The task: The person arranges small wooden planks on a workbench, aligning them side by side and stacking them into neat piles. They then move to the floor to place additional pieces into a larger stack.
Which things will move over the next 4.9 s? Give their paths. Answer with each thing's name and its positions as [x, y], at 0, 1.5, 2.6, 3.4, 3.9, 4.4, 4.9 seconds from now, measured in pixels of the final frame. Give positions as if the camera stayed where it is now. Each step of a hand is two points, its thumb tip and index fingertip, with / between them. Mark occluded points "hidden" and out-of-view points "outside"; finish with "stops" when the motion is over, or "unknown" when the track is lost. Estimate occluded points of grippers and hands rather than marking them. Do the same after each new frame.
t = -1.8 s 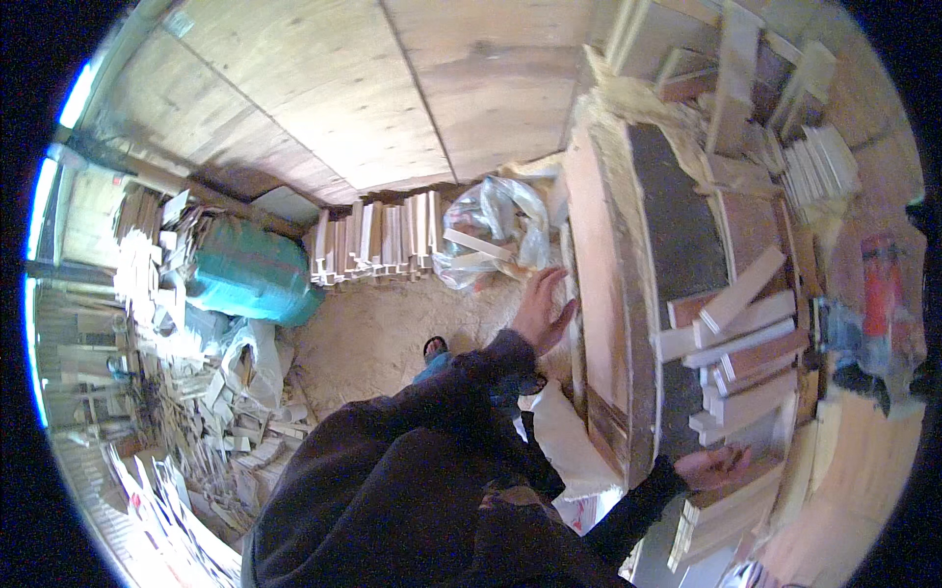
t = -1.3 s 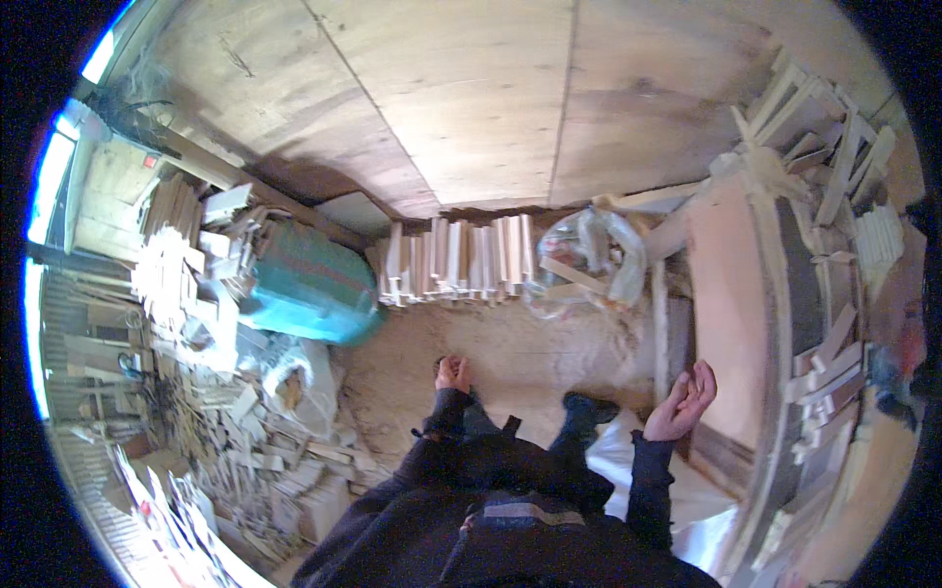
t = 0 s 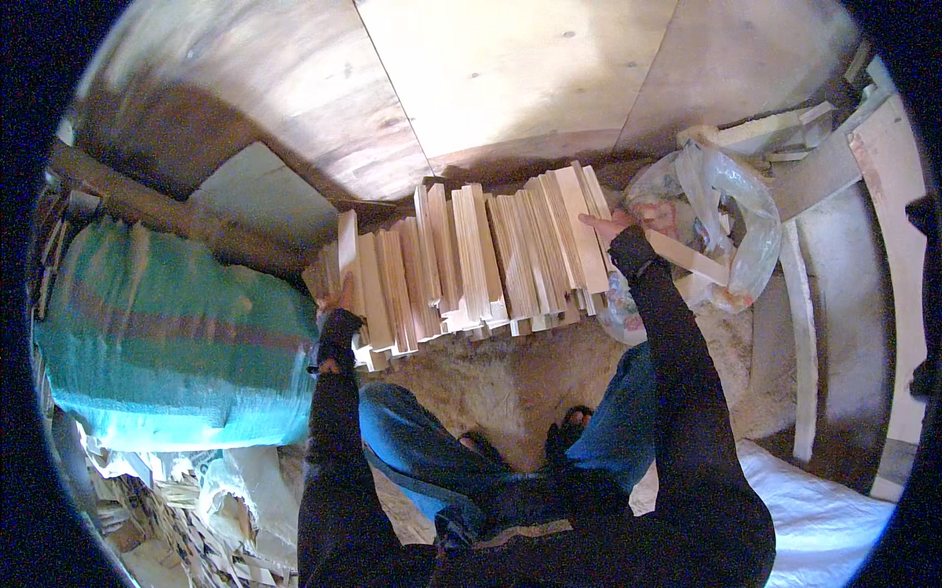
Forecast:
bundle of wooden planks: [471, 257] [455, 242] [478, 241] [479, 240] [474, 242] [476, 244] [483, 260]
left hand: [348, 281]/[343, 273] [411, 258]/[415, 252] [426, 235]/[428, 228] [414, 224]/[419, 214] [405, 249]/[414, 241] [411, 230]/[415, 227] [418, 259]/[425, 258]
right hand: [575, 215]/[602, 212] [496, 228]/[498, 220] [517, 228]/[514, 230] [515, 245]/[510, 236] [511, 248]/[510, 237] [507, 259]/[506, 249] [518, 275]/[516, 256]

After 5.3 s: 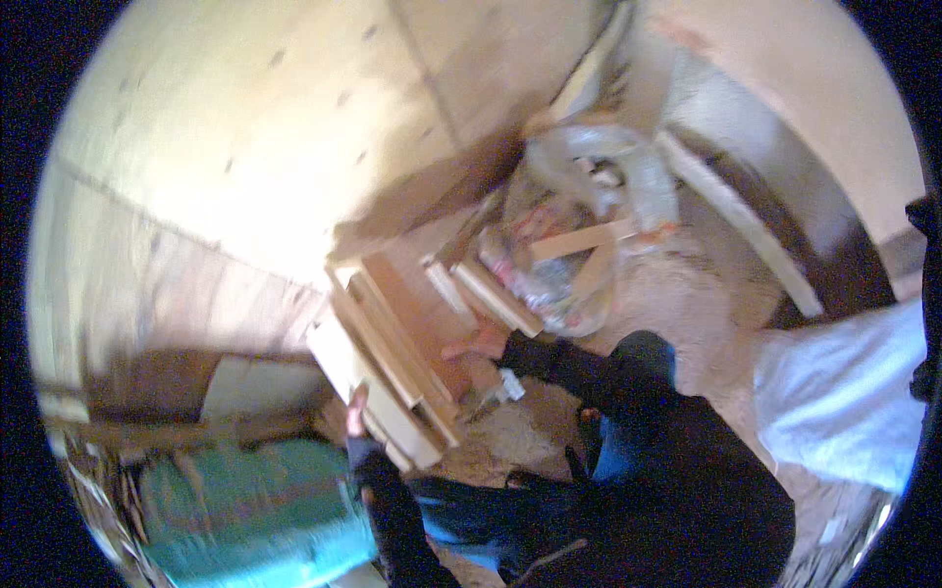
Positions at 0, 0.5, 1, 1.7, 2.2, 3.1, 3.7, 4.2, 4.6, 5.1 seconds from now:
bundle of wooden planks: [400, 350] [514, 8] hidden hidden hidden hidden hidden hidden hidden hidden
left hand: [357, 392]/[368, 378] [191, 199]/[328, 195] unknown
right hand: [442, 355]/[451, 305] [690, 192]/[690, 105] unknown

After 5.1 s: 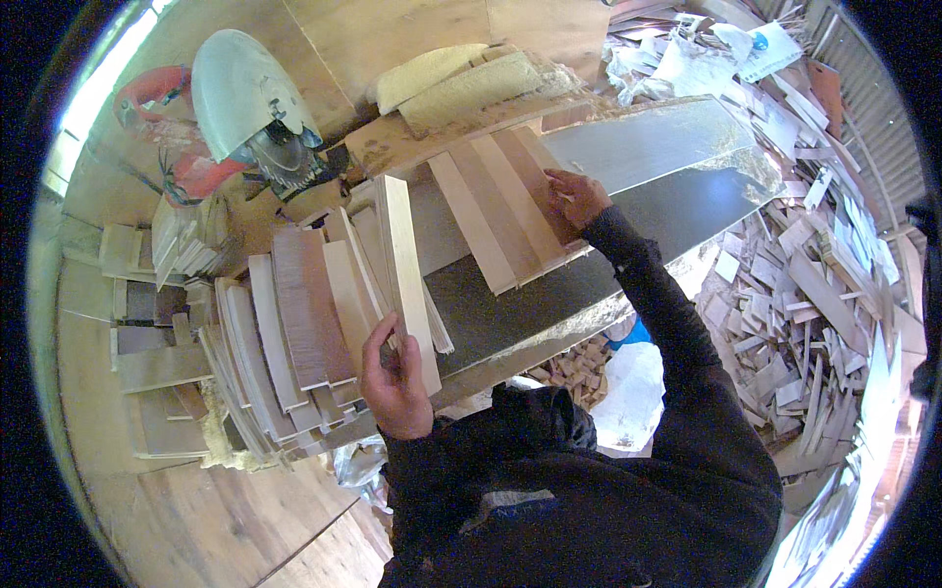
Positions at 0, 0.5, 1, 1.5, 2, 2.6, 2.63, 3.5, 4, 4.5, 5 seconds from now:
reddish-brown plank: [548, 184] [544, 180] [559, 185] hidden hidden [537, 167] [538, 167] [586, 157] [588, 157] stops
pale plywood plank: [406, 279] [450, 267] [458, 256] [549, 170] [555, 179] [529, 180] [529, 180] [550, 184] [550, 184] [550, 184] hidden
thin pale plank: [407, 267] [407, 267] [407, 267] [407, 267] [407, 267] [407, 267] [407, 267] [408, 263] [408, 265] [419, 258] [538, 164]
left hand: [410, 338]/[392, 318] [439, 323]/[422, 299] [464, 324]/[446, 293] [438, 335]/[424, 313] [446, 334]/[437, 312] [501, 279]/[464, 254] [502, 275]/[465, 251] [443, 291]/[407, 271] [422, 299]/[398, 281] [419, 291]/[402, 275] [492, 274]/[478, 249]
right hand: [547, 199]/[542, 178] [543, 196]/[546, 168] [468, 296]/[466, 246] [552, 191]/[570, 162] [552, 192]/[566, 174] [535, 192]/[557, 163] [534, 193]/[558, 162] [569, 171]/[575, 161] [542, 167]/[544, 170] [544, 187]/[547, 176] [556, 171]/[554, 160]

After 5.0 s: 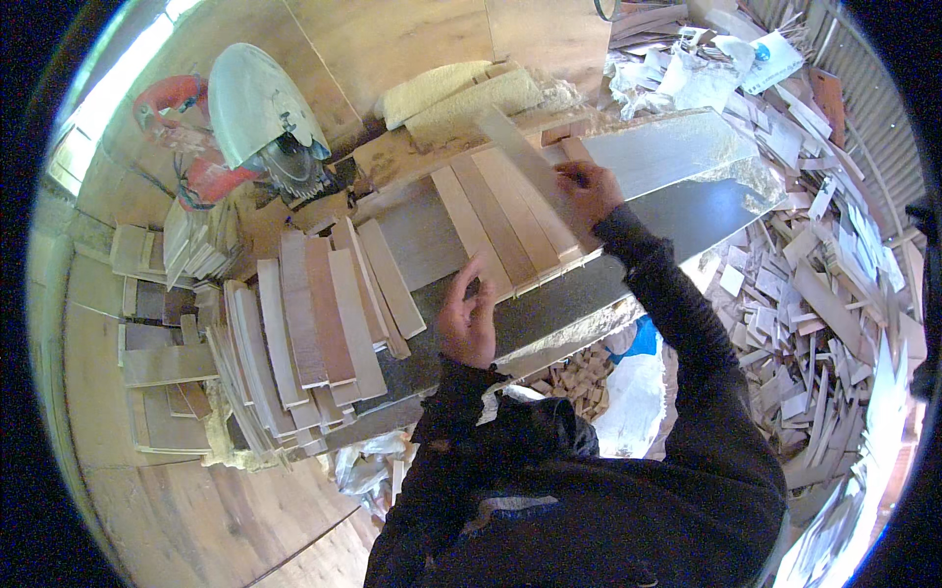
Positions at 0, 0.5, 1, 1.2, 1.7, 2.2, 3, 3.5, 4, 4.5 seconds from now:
thin pale plank: [534, 176] [558, 194] stops
rough grey-brown plank: [299, 307] [299, 307] [299, 307] [299, 307] [301, 310] [457, 227] [465, 223] [465, 226] [444, 224] [444, 224]
left hand: [488, 282]/[476, 258] [507, 290]/[473, 261] [498, 291]/[467, 267] [435, 307]/[403, 289] [328, 368]/[296, 363] [431, 319]/[413, 304] [502, 291]/[480, 272] [496, 296]/[477, 269] [311, 359]/[272, 347] [288, 360]/[276, 359]
right hand: [553, 184]/[552, 173] [565, 183]/[567, 181] [572, 194]/[579, 184] [562, 204]/[570, 183] [466, 317]/[463, 290] [467, 281]/[457, 258] [500, 252]/[501, 240] [501, 252]/[502, 235] [350, 358]/[351, 318] [350, 348]/[356, 313]

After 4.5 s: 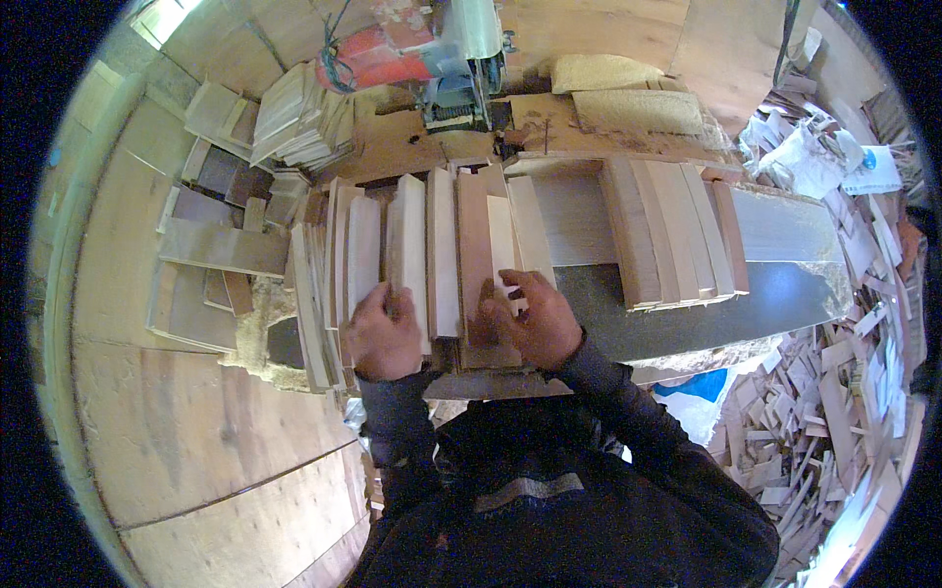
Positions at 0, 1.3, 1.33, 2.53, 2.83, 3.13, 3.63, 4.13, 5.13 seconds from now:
pale wooden slats: [408, 253] [689, 207] [684, 205] [699, 223] stops
reddish-brown plank: [474, 253] [474, 253] [474, 253] [477, 230] [660, 225] [709, 207] [711, 220] stops
pale plywood plank: [443, 253] [443, 253] [443, 253] [443, 253] [443, 253] [441, 231] [452, 241] [715, 205] [734, 221]
left hand: [405, 294]/[383, 287] [624, 279]/[614, 249] [612, 278]/[602, 247] [489, 297]/[448, 258] [621, 339]/[620, 283] [454, 282]/[421, 260] [449, 289]/[412, 261] [572, 316]/[559, 273] [483, 304]/[450, 261]
right hand: [489, 306]/[504, 271] [672, 246]/[697, 221] [673, 238]/[699, 214] [643, 262]/[649, 246] [615, 269]/[628, 258] [700, 235]/[710, 221] [685, 247]/[691, 234] [678, 246]/[713, 224] [553, 316]/[561, 293]

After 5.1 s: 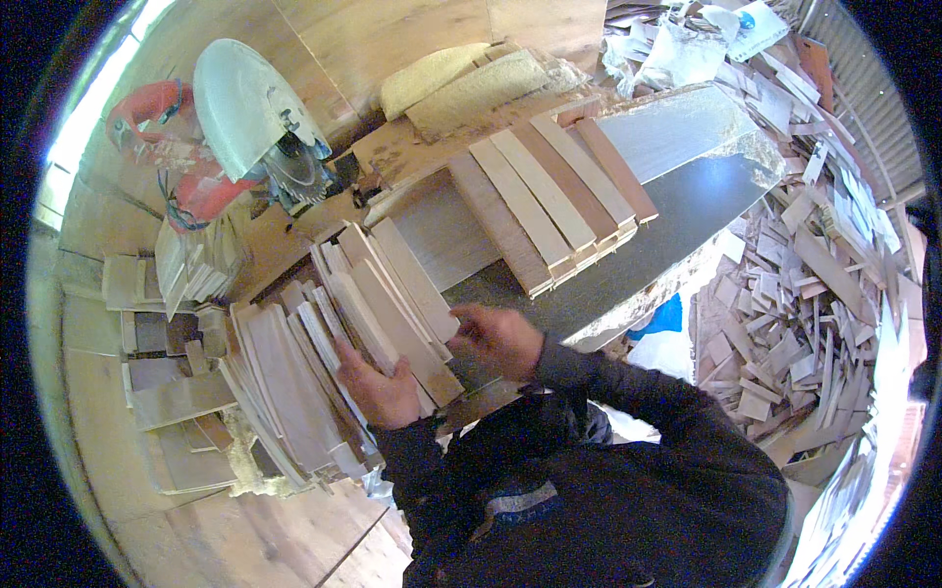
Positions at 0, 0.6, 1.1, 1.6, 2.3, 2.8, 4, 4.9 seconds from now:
reddish-brown plank: [617, 171] [617, 171] [617, 171] [613, 163] [573, 164] [546, 159] [548, 184] [548, 184]
light wooden plank: [405, 332] [479, 197] [498, 211] stops
light wooden plank: hidden [384, 307] [385, 311] [418, 294] [523, 179] [522, 194] stops
small bunch of plywood planks: hidden hidden hidden hidden hidden hidden [292, 376] [370, 294]
left hand: [390, 359]/[342, 337] [416, 331]/[386, 316] [421, 343]/[389, 329] [407, 322]/[389, 280] [522, 185]/[508, 174] [483, 206]/[462, 199] [341, 407]/[276, 406] [430, 390]/[343, 334]
right hand: [455, 343]/[455, 316] [491, 240]/[498, 195] [563, 200]/[570, 179] [625, 188]/[637, 176] [587, 195]/[598, 174] [532, 219]/[543, 178] [353, 410]/[341, 364] [381, 372]/[370, 320]

